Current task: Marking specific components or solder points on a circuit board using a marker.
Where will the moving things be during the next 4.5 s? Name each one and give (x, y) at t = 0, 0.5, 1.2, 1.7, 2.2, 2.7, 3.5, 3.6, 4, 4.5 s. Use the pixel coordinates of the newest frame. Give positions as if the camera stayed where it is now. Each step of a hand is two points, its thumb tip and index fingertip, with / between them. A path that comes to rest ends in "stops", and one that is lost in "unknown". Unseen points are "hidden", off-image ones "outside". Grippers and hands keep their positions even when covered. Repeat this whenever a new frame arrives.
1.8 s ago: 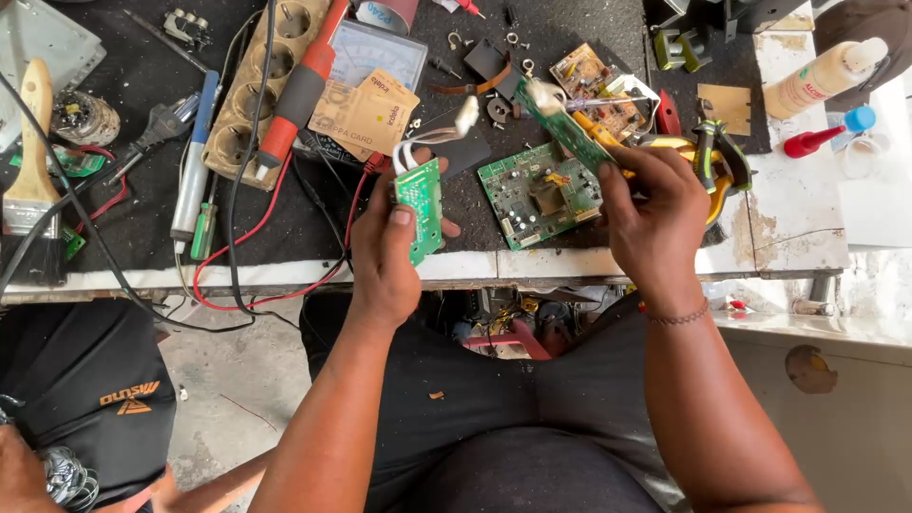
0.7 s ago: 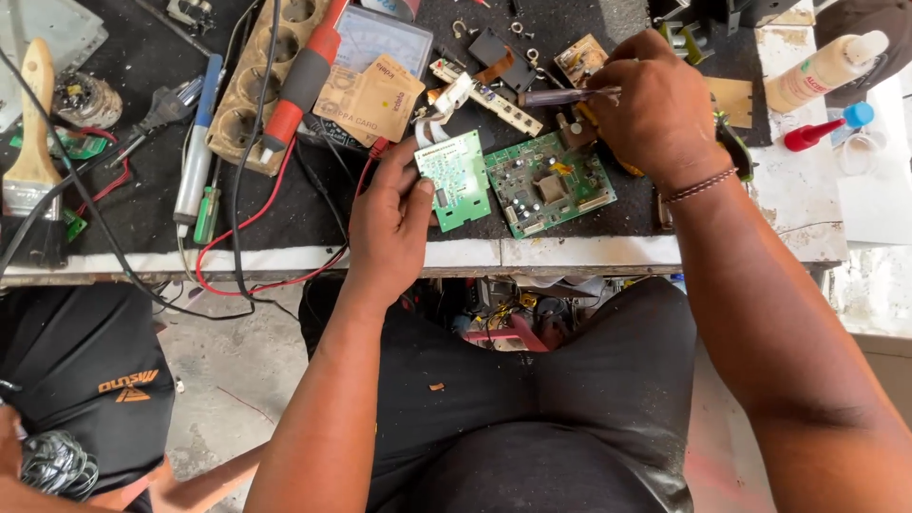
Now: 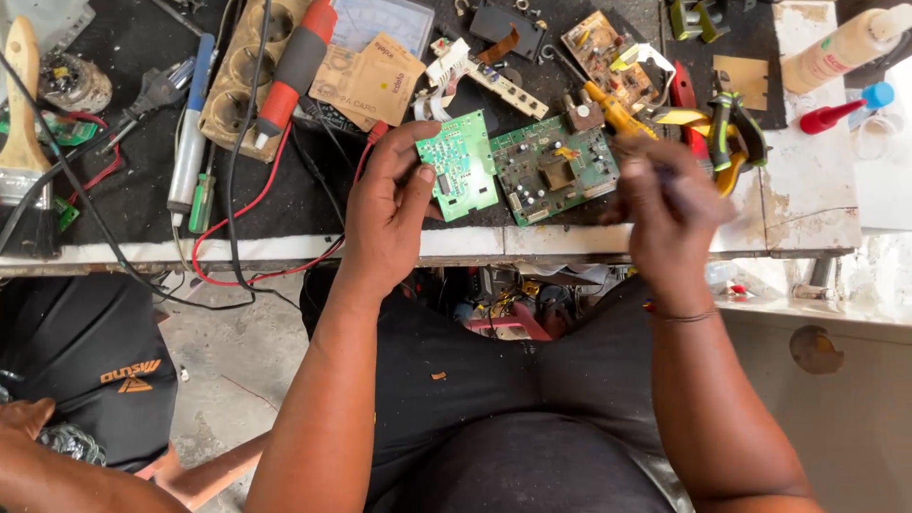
small green circuit board with white ribbon cable: (459, 165) (491, 175) (524, 179) (510, 174) stops
translucent purple pen-like tool: (684, 185) (566, 215) (625, 203) (606, 219) (607, 232) (596, 228) (590, 237) (590, 237) (583, 249) (597, 246)
left hand: (424, 165)/(435, 122) (491, 235)/(456, 146) (524, 259)/(490, 154) (524, 230)/(481, 133) (517, 236)/(490, 141) (516, 237)/(495, 140) (515, 236)/(495, 141) (513, 238)/(495, 140) (509, 240)/(494, 140) (519, 234)/(492, 147)
right hand: (634, 159)/(627, 153) (517, 223)/(544, 180) (559, 200)/(573, 175) (545, 202)/(554, 177) (546, 213)/(553, 201) (533, 211)/(538, 202) (531, 214)/(531, 202) (529, 216)/(530, 203) (528, 224)/(526, 223) (534, 222)/(535, 228)

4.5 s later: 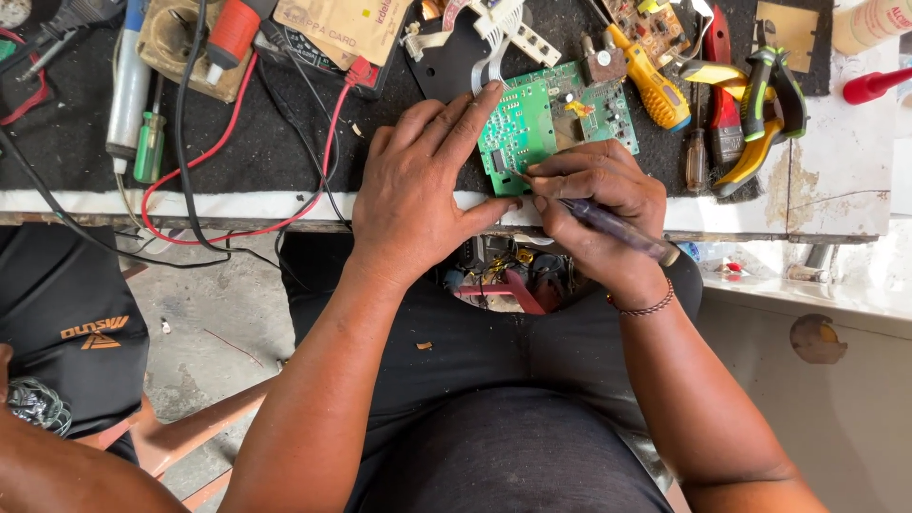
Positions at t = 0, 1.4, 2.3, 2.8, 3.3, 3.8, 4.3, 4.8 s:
translucent purple pen-like tool: (607, 222) (609, 207) (604, 203) (615, 192) (619, 187) (614, 197) (614, 195) (609, 204)
right hand: (536, 191)/(537, 198) (540, 179)/(541, 168) (537, 174)/(540, 169) (542, 169)/(546, 162) (545, 164)/(547, 159) (545, 166)/(540, 166) (546, 170)/(543, 163) (541, 183)/(536, 169)

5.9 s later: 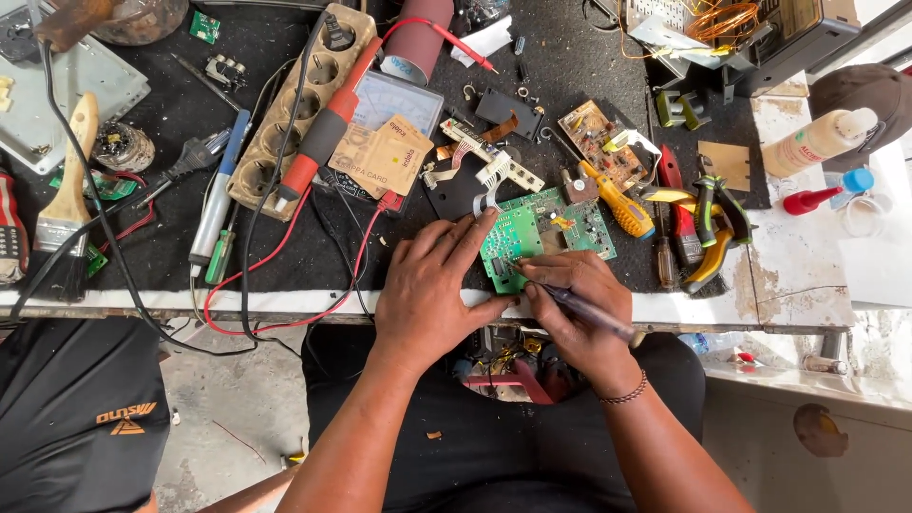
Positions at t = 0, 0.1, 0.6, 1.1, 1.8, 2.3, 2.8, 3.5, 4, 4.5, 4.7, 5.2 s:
small green circuit board with white ribbon cable: (510, 249) (511, 250) (510, 248) (512, 249) (512, 250) (513, 248) (513, 249) (535, 220) (483, 253) (459, 240) (458, 243) (476, 248)
translucent purple pen-like tool: (580, 306) (592, 305) (592, 305) (581, 309) (584, 308) (592, 310) (611, 305) (645, 253) (572, 226) (608, 292) (592, 306) (581, 265)
left hand: (509, 303)/(494, 207) (509, 301)/(495, 207) (509, 298)/(496, 206) (510, 301)/(497, 208) (508, 302)/(497, 207) (511, 298)/(497, 206) (512, 301)/(493, 206) (500, 308)/(445, 250) (455, 284)/(459, 209) (453, 256)/(440, 185) (446, 259)/(443, 186) (489, 299)/(466, 192)
right hand: (524, 284)/(522, 275) (529, 283)/(531, 278) (532, 279)/(530, 272) (524, 283)/(521, 278) (527, 278)/(525, 276) (532, 286)/(532, 286) (554, 271)/(554, 250) (576, 221)/(587, 212) (513, 219)/(506, 209) (553, 260)/(550, 233) (538, 267)/(533, 241) (515, 239)/(525, 221)

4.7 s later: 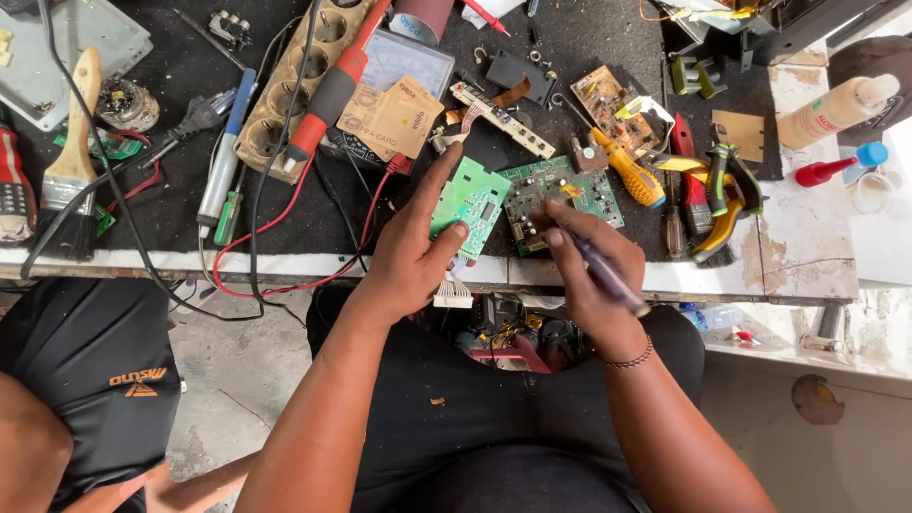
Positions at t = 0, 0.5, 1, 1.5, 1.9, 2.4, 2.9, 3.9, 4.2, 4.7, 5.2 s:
small green circuit board with white ribbon cable: (469, 207) (487, 212) (496, 216) (497, 216) (498, 217) (498, 217) (496, 217) (493, 214) stops
translucent purple pen-like tool: (603, 271) (592, 231) (608, 258) (610, 267) (605, 263) (597, 268) (590, 274) (616, 262) (626, 252) (614, 237) (606, 243)
left hand: (457, 223)/(455, 148) (499, 264)/(479, 153) (514, 263)/(481, 157) (516, 265)/(480, 157) (517, 265)/(482, 156) (517, 263)/(479, 155) (516, 265)/(479, 158) (500, 245)/(468, 169) (488, 232)/(471, 203) (498, 223)/(477, 204) (494, 223)/(475, 207)
right hand: (549, 232)/(545, 205) (527, 204)/(536, 185) (567, 215)/(569, 178) (561, 235)/(557, 215) (555, 232)/(551, 219) (553, 236)/(553, 223) (549, 239)/(547, 221) (549, 232)/(558, 207) (560, 221)/(560, 202) (542, 214)/(548, 203) (542, 216)/(547, 206)

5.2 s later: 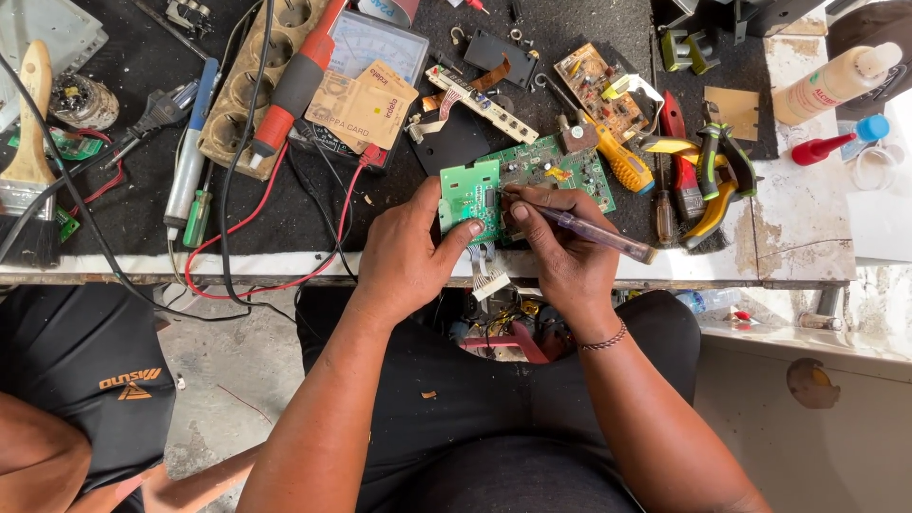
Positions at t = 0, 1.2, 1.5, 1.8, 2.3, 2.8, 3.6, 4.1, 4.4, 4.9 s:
small green circuit board with white ribbon cable: (470, 202) (471, 202) (460, 204) (464, 203) (464, 207) (471, 217) (478, 210) (476, 214) (477, 226) (475, 234)
translucent purple pen-like tool: (591, 232) (592, 241) (595, 257) (596, 265) (543, 260) (541, 250) (539, 253) (542, 253) (540, 260) (541, 263)
left hand: (473, 214)/(453, 199) (467, 217)/(444, 201) (464, 216)/(439, 162) (472, 218)/(452, 134) (480, 231)/(455, 136) (475, 238)/(461, 140) (464, 247)/(460, 144) (462, 258)/(470, 145) (464, 276)/(492, 167) (470, 288)/(494, 177)
right hand: (524, 206)/(529, 196) (527, 211)/(531, 197) (526, 220)/(531, 204) (535, 220)/(530, 201) (506, 225)/(506, 204) (467, 274)/(512, 192) (468, 280)/(519, 193) (472, 274)/(526, 195) (476, 290)/(523, 202) (482, 298)/(519, 210)

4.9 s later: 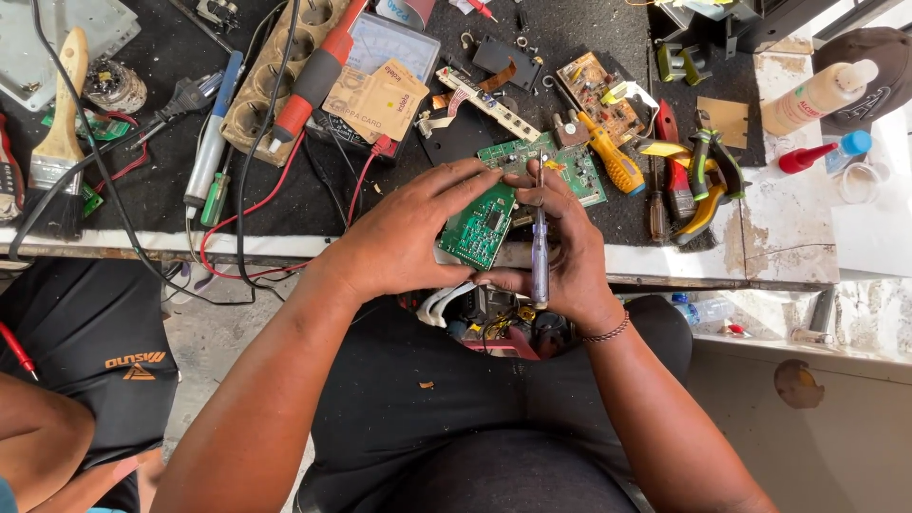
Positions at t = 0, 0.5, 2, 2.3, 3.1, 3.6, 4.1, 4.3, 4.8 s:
translucent purple pen-like tool: (540, 249) (570, 249) (582, 266) (574, 269) (571, 262) (577, 263) (574, 262) (584, 266) (585, 265)
right hand: (483, 283)/(521, 199) (521, 230)/(553, 169) (525, 230)/(531, 231) (524, 229)/(530, 228) (523, 223)/(530, 223) (528, 223)/(533, 225) (524, 222)/(531, 225) (525, 229)/(531, 233) (530, 224)/(535, 228)

